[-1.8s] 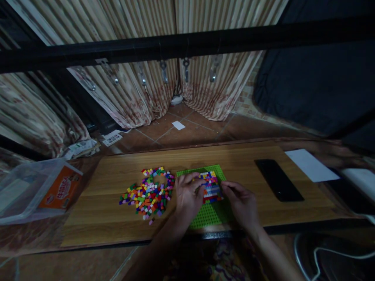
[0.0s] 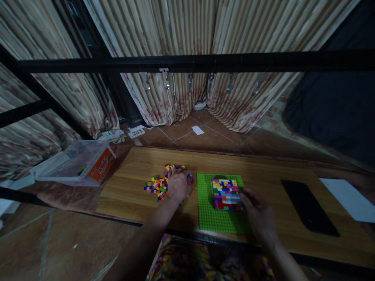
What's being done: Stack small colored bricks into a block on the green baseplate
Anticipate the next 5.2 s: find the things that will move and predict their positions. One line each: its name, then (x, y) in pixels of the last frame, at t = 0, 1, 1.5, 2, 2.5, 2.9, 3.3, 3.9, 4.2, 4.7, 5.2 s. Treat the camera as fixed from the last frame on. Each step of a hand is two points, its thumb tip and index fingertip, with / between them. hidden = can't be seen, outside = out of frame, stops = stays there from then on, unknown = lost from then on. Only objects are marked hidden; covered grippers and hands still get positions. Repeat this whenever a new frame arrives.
small purple brick: hidden hidden (199, 181) (216, 186) (220, 188) (226, 194) (229, 213) (246, 209) (247, 208) (243, 206) (225, 194)
left hand: (187, 178)/(191, 175) (186, 178)/(186, 178) (201, 183)/(200, 178) (214, 188)/(214, 183) (218, 190)/(220, 185) (224, 197)/(226, 185) (226, 211)/(228, 209) (219, 190)/(223, 187) (222, 190)/(223, 192) (220, 195)/(223, 192) (210, 191)/(217, 185)
right hand: (240, 193)/(241, 190) (241, 197)/(240, 194) (240, 196)/(237, 190) (244, 199)/(241, 196) (235, 200)/(232, 193) (231, 200)/(228, 196) (233, 213)/(228, 215) (249, 212)/(246, 209) (251, 212)/(249, 209) (251, 206)/(245, 203) (228, 193)/(226, 190)

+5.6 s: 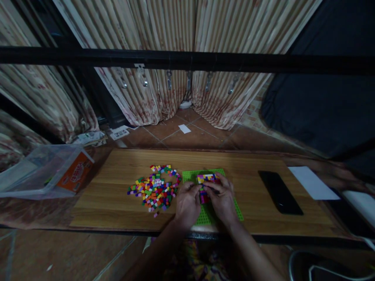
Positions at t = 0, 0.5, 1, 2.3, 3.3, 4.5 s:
left hand: (197, 192)/(203, 187) (197, 193)/(205, 187) (197, 194)/(205, 185) (181, 190)/(184, 179) (181, 182)/(181, 177) (199, 198)/(202, 186)
right hand: (207, 186)/(204, 183) (208, 187)/(204, 183) (206, 184)/(205, 184) (207, 182)/(207, 180) (199, 191)/(195, 186) (203, 183)/(200, 183)

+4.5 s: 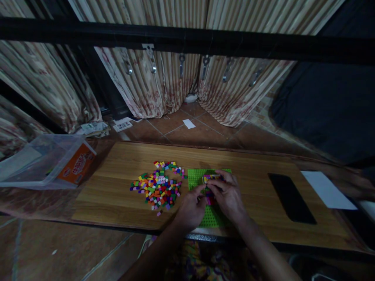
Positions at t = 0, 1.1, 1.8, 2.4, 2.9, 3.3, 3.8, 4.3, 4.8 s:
left hand: (205, 199)/(208, 186) (206, 198)/(211, 185) (180, 184)/(182, 183) (204, 187)/(207, 184) (205, 184)/(208, 184) (204, 186)/(208, 185) (205, 186)/(208, 186) (168, 216)/(171, 208) (156, 208)/(158, 199)
right hand: (210, 184)/(206, 183) (211, 182)/(209, 182) (223, 187)/(221, 185) (230, 191)/(228, 190) (229, 187)/(225, 186) (211, 181)/(211, 176) (210, 181)/(211, 175) (180, 204)/(175, 200) (177, 200)/(173, 197)

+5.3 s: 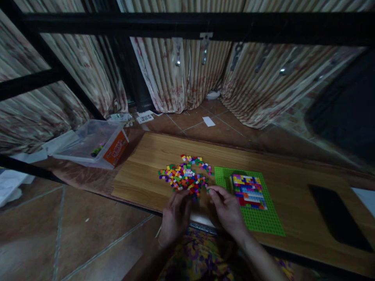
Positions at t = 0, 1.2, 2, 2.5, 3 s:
small green brick: (207, 187) (236, 185) hidden hidden hidden
left hand: (188, 201)/(191, 193) (234, 201)/(236, 186) (232, 203)/(237, 188) (237, 209)/(234, 188) (224, 206)/(225, 186)
right hand: (210, 190)/(206, 189) (242, 185)/(235, 185) (242, 187)/(234, 187) (275, 201)/(271, 197) (270, 224)/(261, 214)

